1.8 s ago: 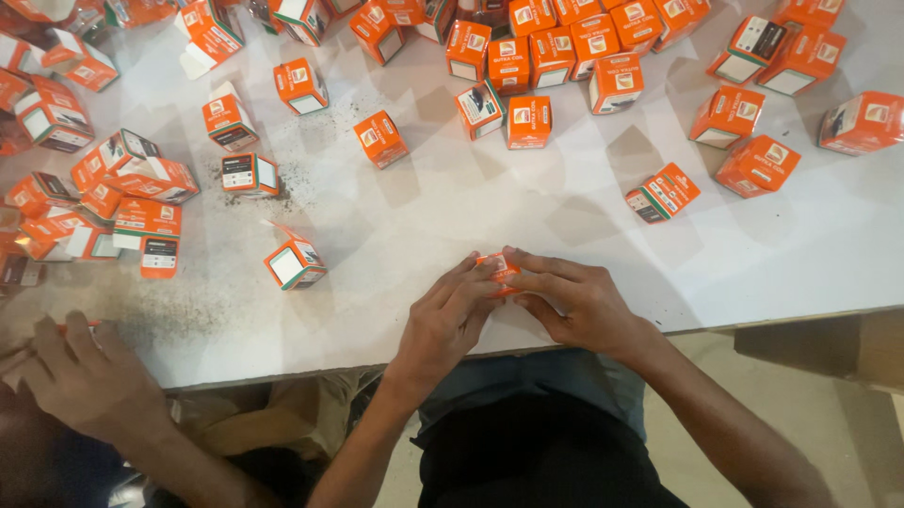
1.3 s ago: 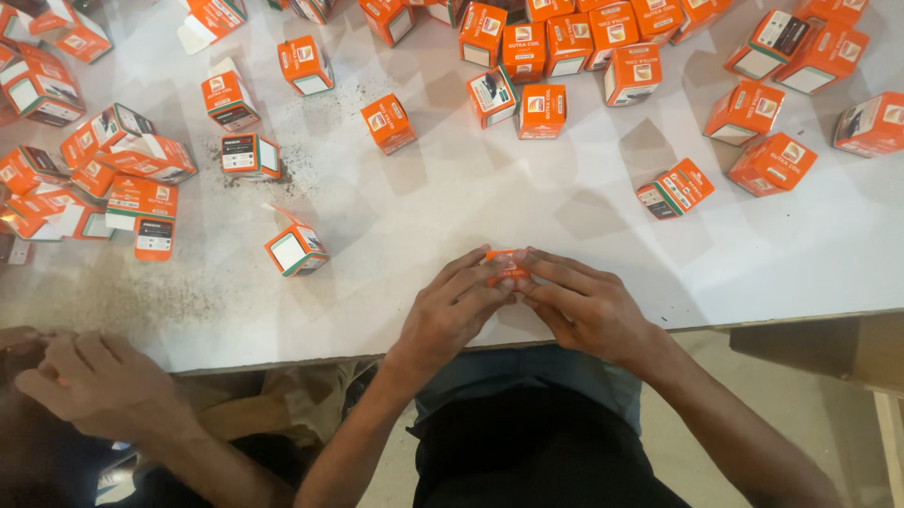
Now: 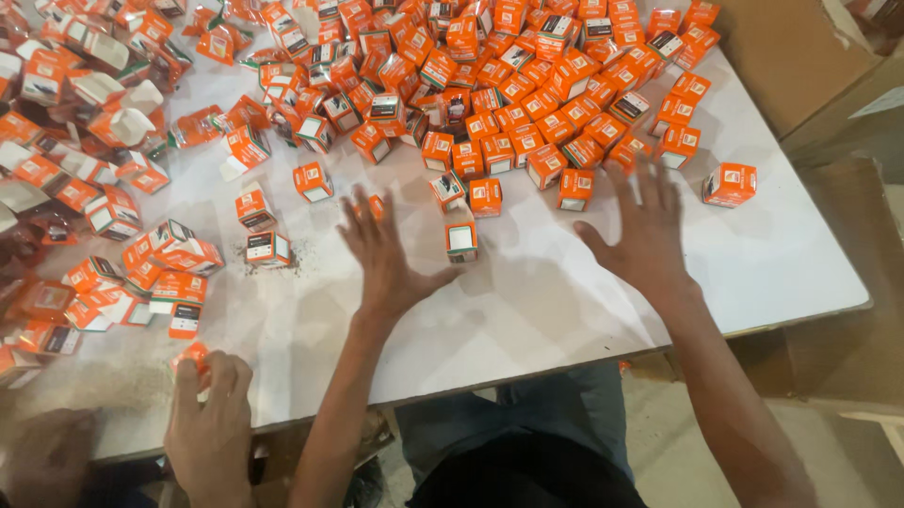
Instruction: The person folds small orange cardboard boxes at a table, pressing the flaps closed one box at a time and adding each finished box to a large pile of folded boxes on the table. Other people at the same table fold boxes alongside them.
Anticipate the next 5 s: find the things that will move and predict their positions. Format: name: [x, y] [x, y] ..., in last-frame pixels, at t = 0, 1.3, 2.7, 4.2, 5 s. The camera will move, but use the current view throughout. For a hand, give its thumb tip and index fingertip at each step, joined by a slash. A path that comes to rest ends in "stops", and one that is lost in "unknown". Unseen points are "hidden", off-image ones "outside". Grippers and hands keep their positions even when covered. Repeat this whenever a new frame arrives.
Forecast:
small orange cardboard box: [460, 240] [383, 276] [249, 177] [249, 177] [262, 211]
small orange cardboard box: hidden hidden hidden [353, 179] [366, 239]
small orange cardboard box: hidden hidden hidden [326, 182] [313, 234]
left hand: [463, 269]/[382, 190] [402, 295]/[383, 266] [157, 95]/[135, 80] [252, 113]/[232, 79] [316, 253]/[292, 216]
right hand: [578, 230]/[616, 162] [555, 196]/[625, 110] [370, 233]/[379, 211] [340, 189]/[341, 163] [359, 253]/[356, 228]

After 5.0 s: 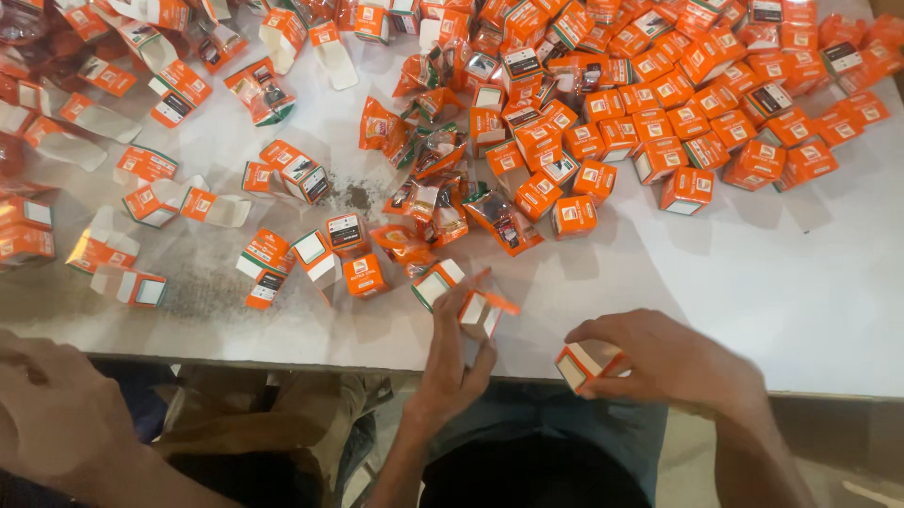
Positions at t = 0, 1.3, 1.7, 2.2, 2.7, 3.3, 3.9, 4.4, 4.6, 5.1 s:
small orange cardboard box: [439, 284] [374, 257] stops
small orange cardboard box: [590, 364] [538, 325] [542, 329] [556, 337] [545, 338] [549, 330] [543, 331] [541, 332] [529, 332] [542, 335]
small orange cardboard box: [482, 312] [450, 123] stops
orange plastic packet: [501, 222] hidden [595, 354] [611, 357] [614, 360] [588, 453] [494, 425] [571, 415] [558, 339] [546, 340]
left hand: [483, 345]/[469, 288] [542, 353]/[544, 316] [543, 359]/[542, 323] [546, 367]/[540, 335] [542, 364]/[523, 326] [549, 360]/[529, 321] [548, 361]/[524, 324] [541, 364]/[525, 321] [543, 360]/[524, 315] [547, 371]/[542, 310]
right hand: [579, 389]/[564, 330] [595, 378]/[556, 334] [546, 346]/[563, 314] [581, 338]/[583, 300] [583, 348]/[587, 320] [630, 396]/[647, 393] [483, 431]/[476, 410] [539, 428]/[572, 381] [547, 344]/[558, 308] [550, 358]/[565, 345]

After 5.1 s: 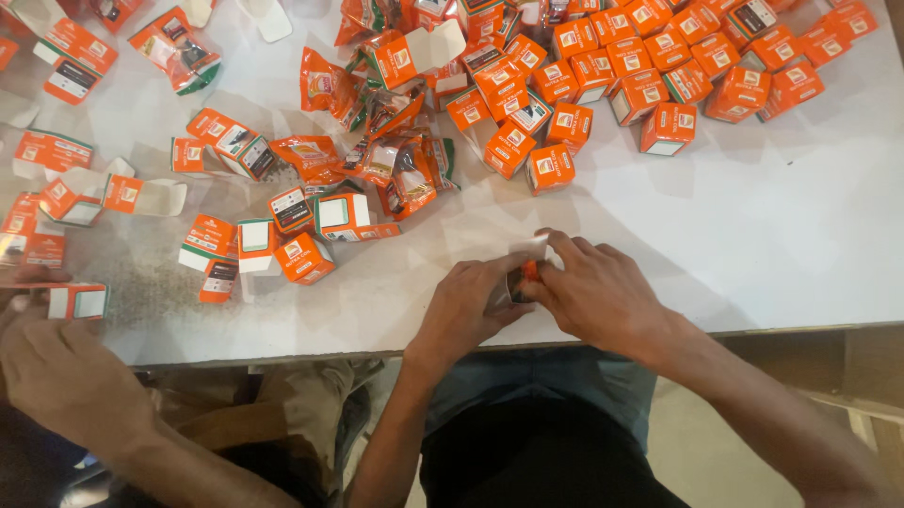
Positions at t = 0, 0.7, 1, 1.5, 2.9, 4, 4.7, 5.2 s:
small orange cardboard box: [523, 275] [521, 265] [519, 265] [502, 230] [601, 195] [649, 171] stops
small orange cardboard box: [404, 58] [404, 58] [404, 58] [404, 58] [404, 58] [460, 176] [542, 268] [531, 268]
orange plastic packet: [420, 175] [420, 175] [420, 175] [420, 175] [424, 172] [582, 259] [567, 282] [551, 277]
left hand: [529, 309]/[520, 249] [511, 305]/[496, 251] [512, 297]/[504, 256] [499, 264]/[493, 225] [418, 204]/[414, 176] [478, 200]/[451, 205] [562, 317]/[538, 229] [552, 306]/[534, 235]
right hand: [532, 296]/[545, 282] [509, 311]/[521, 257] [528, 297]/[531, 257] [519, 260]/[510, 234] [598, 223]/[592, 198] [575, 267]/[576, 245] [572, 312]/[567, 273] [543, 285]/[546, 257]

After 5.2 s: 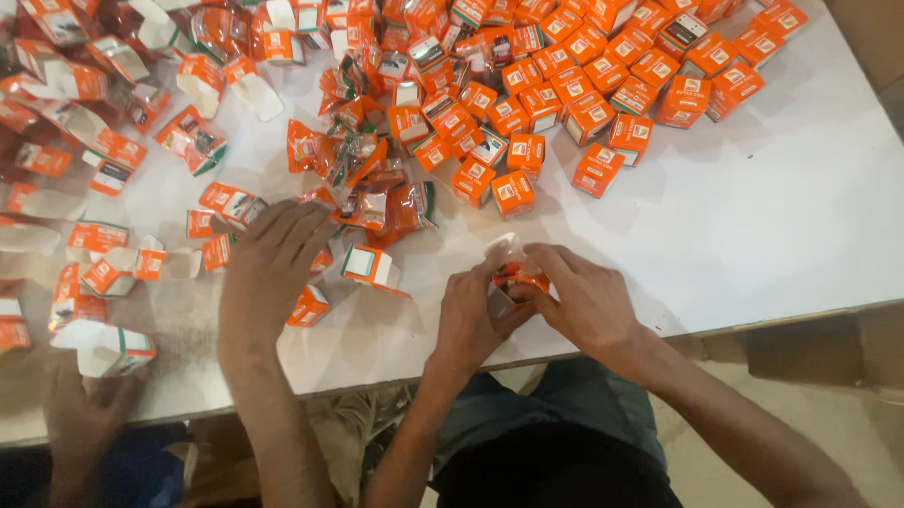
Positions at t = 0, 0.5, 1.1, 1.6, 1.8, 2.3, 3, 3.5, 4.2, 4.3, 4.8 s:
small orange cardboard box: [367, 265] [367, 265] [367, 265] [367, 265] [367, 265] [367, 265] [367, 265] [367, 265] [427, 328] [443, 309] [528, 294]
small orange cardboard box: [510, 277] [519, 284] [516, 282] [516, 285] [516, 285] [524, 291] [519, 284] [532, 275] [623, 204] stops
orange plastic packet: [400, 210] [400, 210] [400, 210] [400, 210] [400, 210] [400, 210] [400, 210] [400, 210] [415, 255] [487, 290] [554, 275]
left hand: [538, 312]/[506, 245] [534, 307]/[521, 257] [524, 307]/[491, 268] [511, 311]/[494, 270] [512, 312]/[507, 272] [526, 306]/[520, 296] [522, 307]/[516, 286] [495, 317]/[495, 289] [462, 334]/[430, 317] [478, 331]/[443, 312] [543, 337]/[514, 251]
right hand: [522, 291]/[520, 263] [541, 305]/[527, 279] [528, 325]/[525, 273] [531, 314]/[543, 264] [532, 322]/[530, 275] [537, 311]/[534, 290] [535, 301]/[526, 278] [551, 295]/[541, 281] [428, 280]/[413, 246] [485, 328]/[479, 290] [558, 300]/[585, 272]

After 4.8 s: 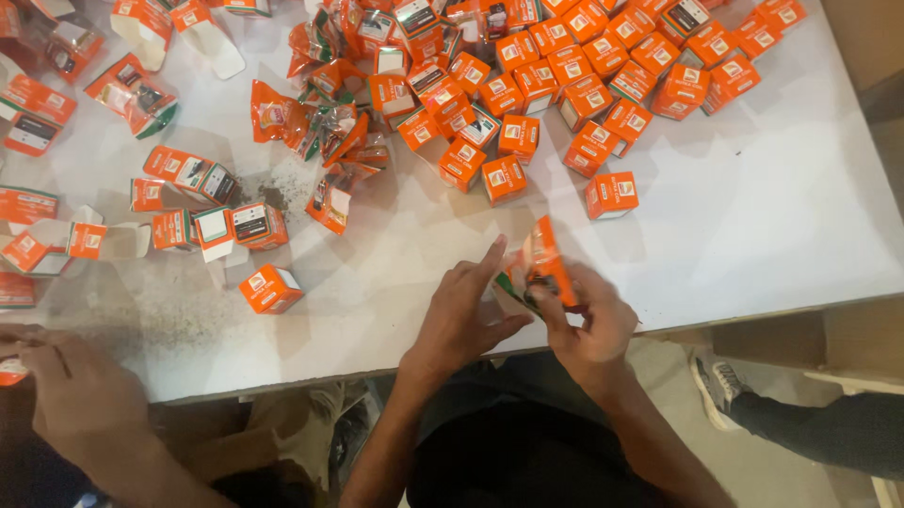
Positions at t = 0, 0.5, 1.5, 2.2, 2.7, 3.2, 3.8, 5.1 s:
small orange cardboard box: [511, 282] [530, 295] [528, 289] [524, 275] [517, 269] [514, 269] [512, 274] [519, 287]
orange plastic packet: [542, 268] [544, 291] [532, 288] [525, 279] [516, 272] [508, 280] [513, 279] hidden
left hand: [522, 325]/[498, 238] [536, 329]/[528, 253] [537, 319]/[525, 253] [529, 304]/[512, 241] [529, 295]/[499, 233] [521, 302]/[500, 235] [511, 296]/[484, 255] [512, 310]/[509, 296]
right hand: [541, 290]/[569, 263] [583, 326]/[546, 289] [538, 291]/[539, 281] [526, 297]/[564, 231] [527, 280]/[531, 243] [522, 297]/[514, 267] [516, 298]/[546, 254] [530, 305]/[523, 286]

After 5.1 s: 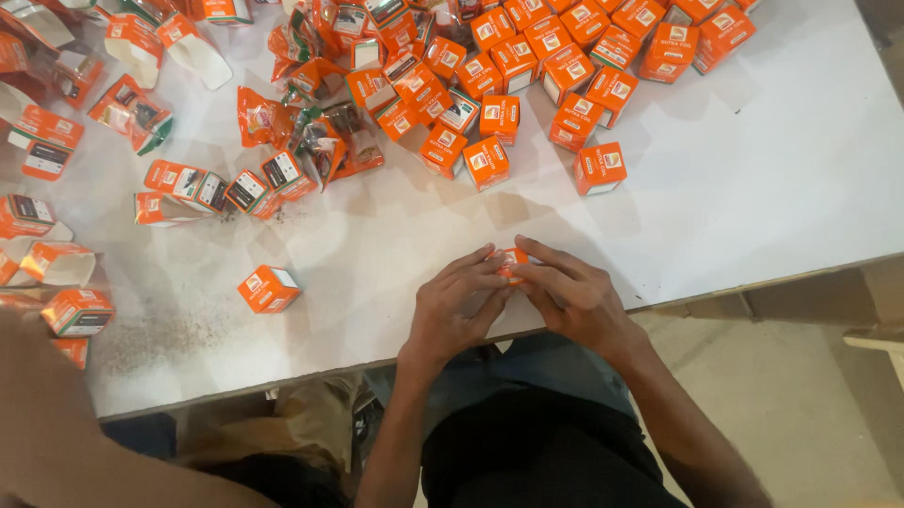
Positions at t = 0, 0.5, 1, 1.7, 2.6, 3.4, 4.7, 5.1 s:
small orange cardboard box: [511, 265] [511, 265] [594, 159] [606, 160] stops
small orange cardboard box: [268, 289] [268, 289] [280, 281] [449, 214] [544, 157] stops
small orange cardboard box: [155, 209] [155, 209] [155, 209] hidden [298, 308] [366, 384] [439, 295] [483, 281]
small orange cardboard box: [186, 185] [186, 185] [186, 185] [186, 185] [290, 267] [240, 180] [211, 139] [211, 139]
orange plastic packet: hidden hidden hidden hidden hidden hidden [442, 171] [501, 279]
left hand: [507, 289]/[502, 276] [511, 305]/[502, 291] [325, 270]/[258, 245] [209, 221]/[105, 152] [317, 321]/[269, 284] [362, 450]/[334, 336] [468, 319]/[419, 270] [489, 313]/[470, 251]
right hand: [525, 283]/[515, 264] [526, 302]/[516, 279] [575, 224]/[576, 193] [452, 235]/[423, 215] [315, 278]/[259, 251] [305, 193]/[304, 104] [455, 197]/[442, 157] [520, 304]/[533, 257]

